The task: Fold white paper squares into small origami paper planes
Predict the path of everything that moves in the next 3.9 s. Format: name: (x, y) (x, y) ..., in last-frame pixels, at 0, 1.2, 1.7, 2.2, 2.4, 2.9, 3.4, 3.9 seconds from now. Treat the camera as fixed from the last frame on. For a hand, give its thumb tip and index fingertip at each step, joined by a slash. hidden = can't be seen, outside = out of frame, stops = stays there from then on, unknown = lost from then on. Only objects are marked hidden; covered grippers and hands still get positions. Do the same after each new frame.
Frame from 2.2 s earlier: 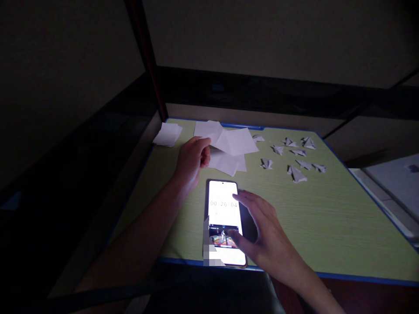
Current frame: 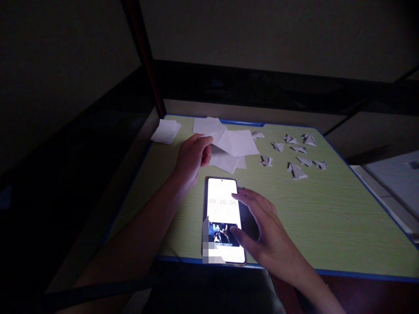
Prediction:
white creased paper sheet: (234, 143) (239, 138) (253, 123) (260, 133) (260, 132) (258, 135) (255, 137) (252, 138)
left hand: (213, 139)/(208, 148) (217, 137)/(211, 149) (231, 142)/(219, 158) (237, 154)/(234, 161) (236, 154)/(232, 161) (238, 158)/(231, 167) (232, 157)/(229, 164) (230, 157)/(227, 164)
right hand: (234, 226)/(233, 197) (245, 206)/(243, 189) (237, 144)/(239, 155) (243, 152)/(247, 157) (244, 150)/(247, 157) (238, 154)/(240, 166) (239, 152)/(239, 164) (234, 154)/(239, 167)

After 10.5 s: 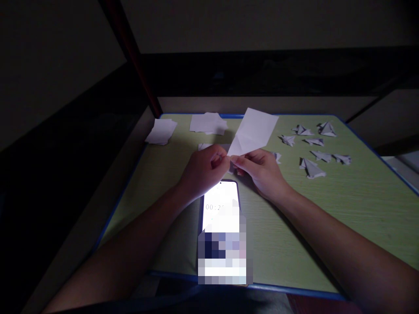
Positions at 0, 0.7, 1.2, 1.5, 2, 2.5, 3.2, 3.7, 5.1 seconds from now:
left hand: (225, 160)/(222, 166) (226, 159)/(224, 165) (227, 159)/(227, 164) (227, 159)/(228, 164) (227, 159)/(228, 164) (227, 160)/(227, 166) (227, 157)/(222, 171) (227, 157)/(223, 170) (225, 155)/(223, 157)

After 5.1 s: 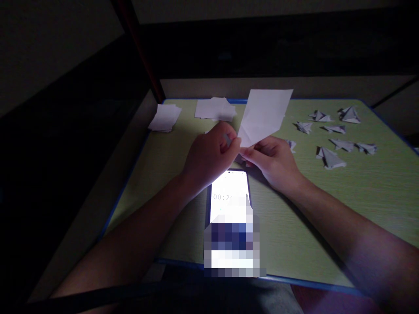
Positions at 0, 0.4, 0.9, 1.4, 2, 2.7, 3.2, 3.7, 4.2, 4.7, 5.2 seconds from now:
left hand: (235, 142)/(233, 144) (235, 143)/(232, 145) (234, 141)/(231, 146) (234, 141)/(231, 147) (232, 143)/(229, 149) (235, 146)/(231, 148) (236, 144)/(231, 149) (236, 147)/(228, 154) stops

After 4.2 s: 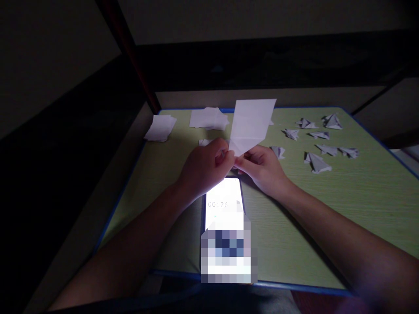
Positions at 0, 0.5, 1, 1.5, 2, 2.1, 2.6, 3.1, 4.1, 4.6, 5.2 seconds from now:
white creased paper sheet: (251, 124) (251, 121) (251, 121) (250, 123) (249, 122) (248, 124) (240, 128) (236, 131) (228, 125) (220, 125) (220, 142)
left hand: (228, 155)/(222, 163) (228, 153)/(220, 165) (227, 153)/(222, 163) (225, 153)/(220, 164) (225, 146)/(225, 150) (225, 145)/(224, 149) (225, 146)/(222, 152) (225, 146)/(221, 153) (228, 144)/(221, 155) (216, 134)/(212, 147) (203, 134)/(200, 122)
right hand: (226, 161)/(241, 166) (227, 158)/(242, 165) (226, 157)/(240, 164) (226, 158)/(240, 164) (228, 158)/(239, 166) (228, 158)/(239, 167) (229, 156)/(239, 165) (233, 150)/(239, 162) (236, 145)/(240, 155) (233, 151)/(233, 147) (249, 141)/(244, 139)

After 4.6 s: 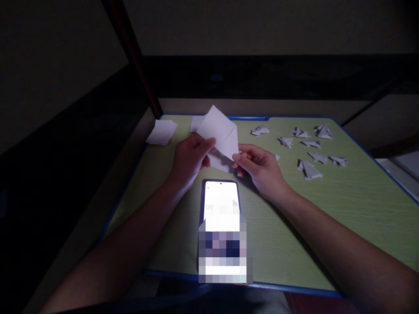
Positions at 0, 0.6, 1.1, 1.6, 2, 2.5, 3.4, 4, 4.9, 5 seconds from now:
white creased paper sheet: (220, 133) (219, 148) (224, 163) (224, 160) (225, 159) (229, 155) (231, 159) (232, 161) (229, 166) (230, 166)
left hand: (216, 141)/(212, 152) (204, 141)/(202, 129) (219, 163)/(228, 149) (216, 149)/(220, 150) (216, 149)/(217, 154) (218, 149)/(219, 152) (221, 148)/(218, 154) (225, 151)/(221, 153) (223, 156)/(225, 152) (226, 156)/(226, 155)
right hand: (231, 157)/(232, 153) (246, 148)/(242, 146) (247, 148)/(244, 145) (245, 145)/(246, 136) (239, 152)/(243, 141) (233, 157)/(239, 160) (239, 153)/(246, 151) (236, 156)/(241, 155) (236, 159)/(238, 158) (236, 160)/(236, 158)

